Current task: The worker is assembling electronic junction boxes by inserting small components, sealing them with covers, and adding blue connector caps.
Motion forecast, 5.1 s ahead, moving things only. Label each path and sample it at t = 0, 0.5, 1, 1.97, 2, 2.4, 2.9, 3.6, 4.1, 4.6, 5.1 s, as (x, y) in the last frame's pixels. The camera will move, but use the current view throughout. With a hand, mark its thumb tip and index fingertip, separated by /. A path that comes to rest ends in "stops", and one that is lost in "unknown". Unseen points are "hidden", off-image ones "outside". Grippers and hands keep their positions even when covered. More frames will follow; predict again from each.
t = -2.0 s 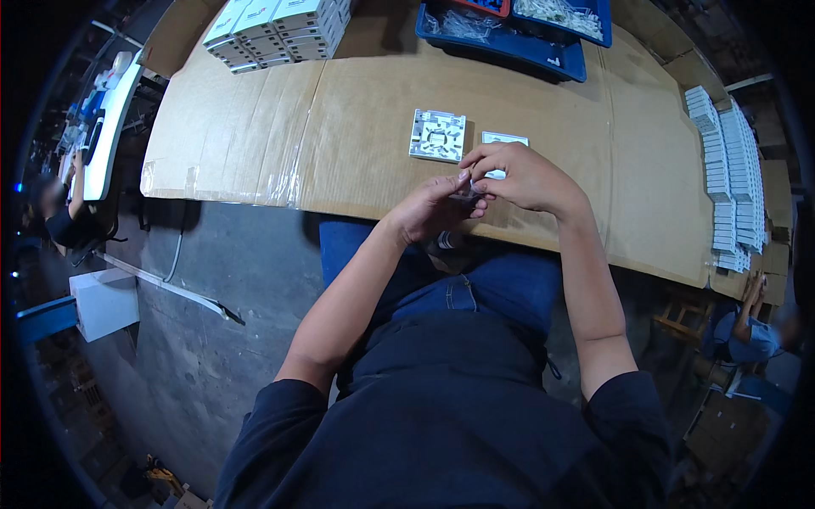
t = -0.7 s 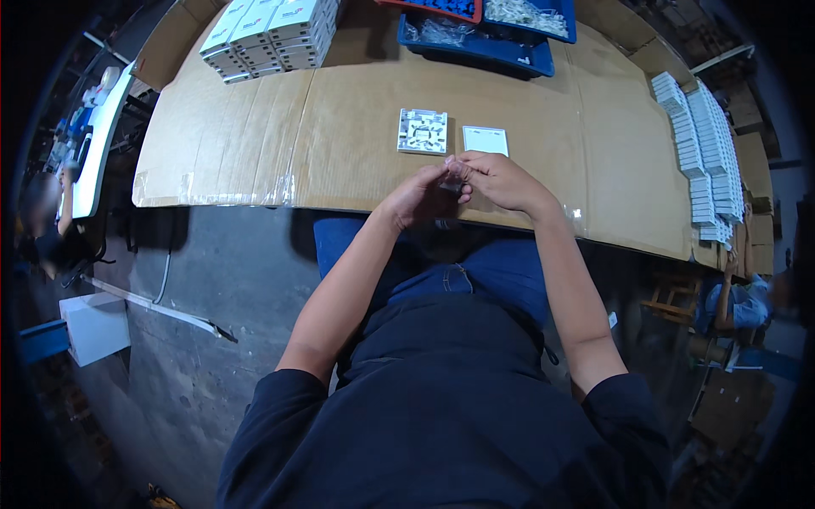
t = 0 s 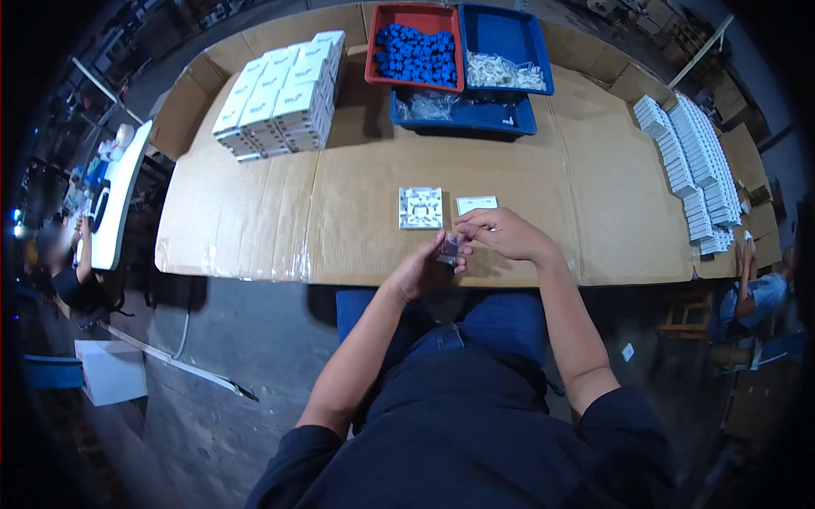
small clear plastic parts bag: (450, 249) (450, 255) (455, 257) (459, 247) (457, 249) (455, 256) (452, 254) (450, 251) (462, 242) (459, 236) (452, 241)
small metal screw: hidden hidden hidden (501, 209) (497, 215) (468, 237) (457, 246) hidden hidden hidden hidden
left hand: (440, 230)/(466, 241) (436, 234)/(468, 245) (442, 234)/(474, 247) (445, 229)/(477, 240) (445, 229)/(477, 241) (446, 234)/(473, 248) (445, 239)/(468, 253) (444, 234)/(468, 247) (449, 239)/(473, 247) (447, 231)/(449, 227) (443, 233)/(443, 231)
right hand: (464, 227)/(458, 231) (514, 100)/(515, 96) (506, 76)/(508, 69) (516, 206)/(517, 198) (512, 212)/(513, 205) (481, 235)/(481, 229) (467, 242)/(465, 236) (465, 248)/(465, 246) (469, 234)/(471, 221) (465, 227)/(465, 211) (463, 230)/(458, 226)

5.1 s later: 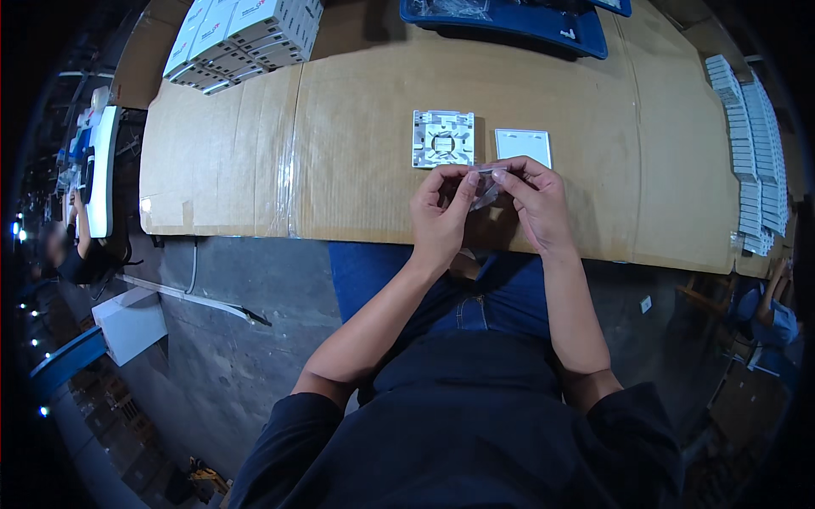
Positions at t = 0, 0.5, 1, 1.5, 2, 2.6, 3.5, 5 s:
small clear plastic parts bag: (484, 187) (483, 190) (484, 192) (483, 196) (480, 188) (488, 187) (480, 178) (476, 169)
left hand: (473, 177)/(473, 173) (473, 180)/(472, 177) (475, 181)/(475, 176) (480, 184)/(480, 179) (464, 174)/(480, 174) (463, 176)/(469, 166) (469, 183)/(465, 173) (467, 182)/(457, 156)

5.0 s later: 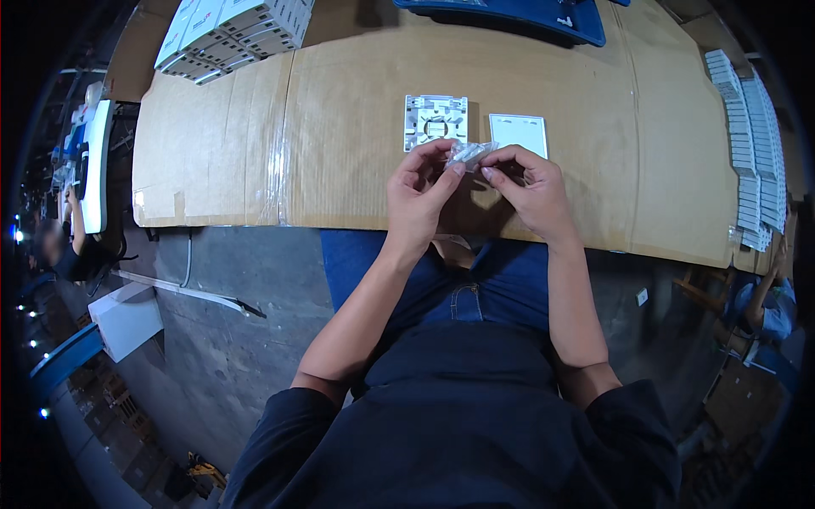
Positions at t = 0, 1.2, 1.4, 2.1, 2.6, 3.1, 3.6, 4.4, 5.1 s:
left hand: (461, 168)/(450, 141) (459, 167)/(456, 145) (455, 164)/(454, 147) (449, 160)/(449, 146) (459, 165)/(451, 147) (463, 170)/(459, 149) stops
right hand: (487, 172)/(483, 163) (483, 170)/(481, 161) (484, 169)/(482, 159) (481, 173)/(478, 165) (482, 173)/(480, 164) (475, 173)/(485, 144) (477, 171)/(477, 135) (482, 173)/(478, 137) (484, 170)/(483, 162)

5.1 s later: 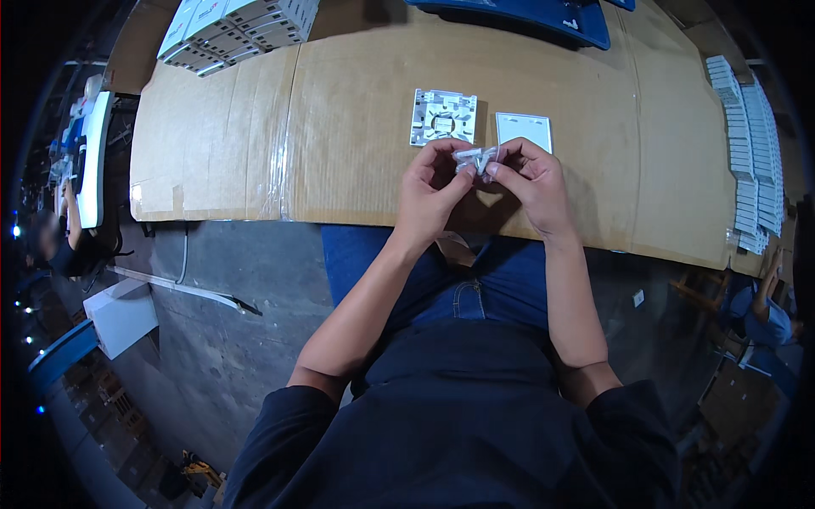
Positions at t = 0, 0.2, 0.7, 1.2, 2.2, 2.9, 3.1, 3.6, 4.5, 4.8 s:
small clear plastic parts bag: (478, 160) (477, 160) (470, 160) (483, 155) (488, 154) (482, 147) (484, 147) (468, 131) (441, 126) (442, 130)
left hand: (472, 169)/(467, 146) (473, 172)/(468, 142) (475, 173)/(469, 144) (472, 166)/(467, 149) (471, 167)/(466, 139) (475, 171)/(469, 141) (472, 173)/(469, 145) (458, 140)/(458, 119) (420, 129)/(423, 116) (424, 146)/(427, 125)
right hand: (490, 168)/(490, 160) (491, 164)/(491, 156) (484, 167)/(488, 161) (496, 158)/(497, 149) (482, 172)/(486, 143) (492, 155)/(494, 137) (494, 157)/(495, 124) (489, 141)/(485, 118) (461, 128)/(461, 122) (461, 131)/(466, 130)

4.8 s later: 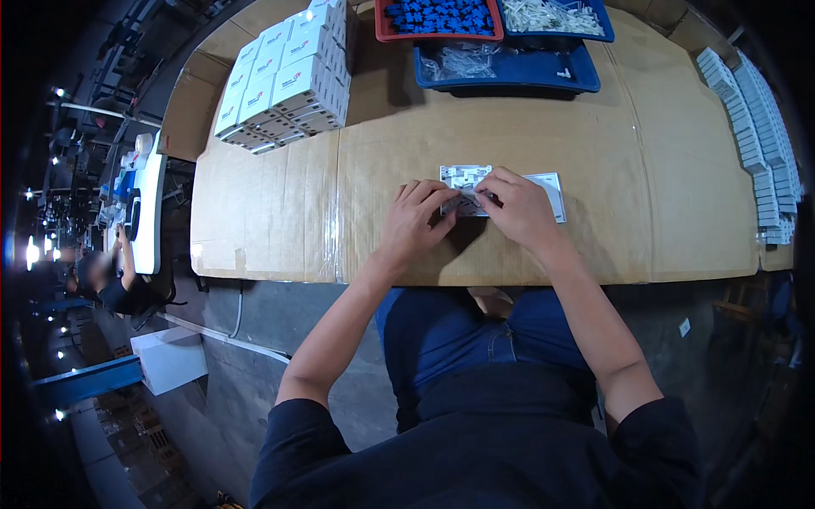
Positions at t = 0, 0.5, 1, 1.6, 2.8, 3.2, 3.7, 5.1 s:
blue plastic connector: hidden hidden hidden hidden outside outside (713, 37) (458, 198)
left hand: (452, 215)/(453, 196) (452, 227)/(452, 199) (463, 224)/(452, 181) (470, 224)/(446, 171) (473, 222)/(450, 171) (471, 224)/(450, 175) (474, 234)/(444, 194) (481, 242)/(450, 190)
right hand: (482, 198)/(486, 196) (488, 201)/(488, 194) (509, 184)/(505, 177) (507, 68)/(501, 59) outside outside unknown

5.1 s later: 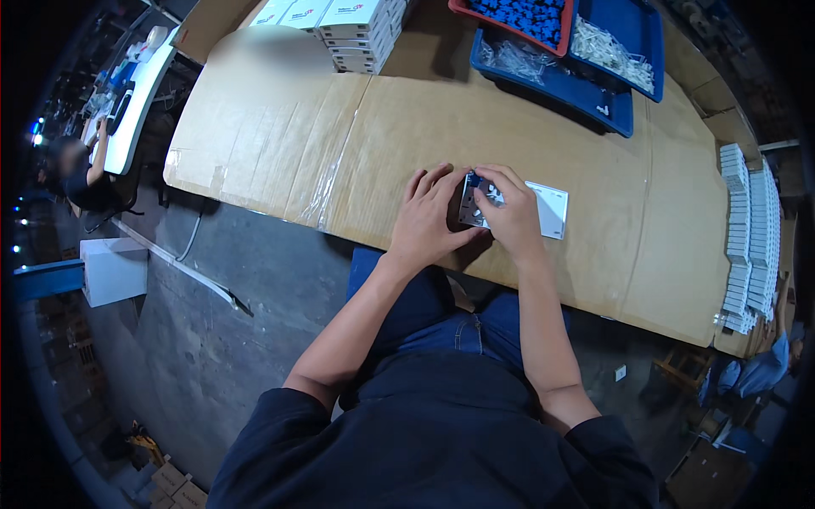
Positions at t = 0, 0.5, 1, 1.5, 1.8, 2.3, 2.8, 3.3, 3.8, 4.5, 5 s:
small clear plastic parts bag: (483, 194) (483, 194) (483, 194) (483, 194) (483, 194) (482, 193) (468, 195) (477, 219) (490, 234) (496, 230) (501, 230)
white junction box base: (481, 202) (481, 202) (481, 202) (480, 202) (488, 188) (488, 186) (474, 191) (476, 233) (491, 244) (497, 241) (503, 240)
white square box cover: (548, 210) (548, 210) (548, 210) (548, 210) (545, 209) (572, 194) (566, 193) (571, 220) (535, 224) (516, 219) (516, 218)
blue plastic connector: (474, 181) (473, 180) (477, 180) (480, 179) (495, 163) (495, 163) (484, 171) (499, 260) (512, 271) (518, 265) (524, 263)
left hand: (480, 230)/(469, 170) (482, 229)/(471, 168) (484, 229)/(471, 167) (481, 230)/(472, 169) (473, 215)/(456, 163) (481, 221)/(464, 165) (471, 219)/(455, 163) (449, 201)/(501, 201) (470, 208)/(516, 226) (472, 204)/(516, 219) (472, 203)/(518, 217)

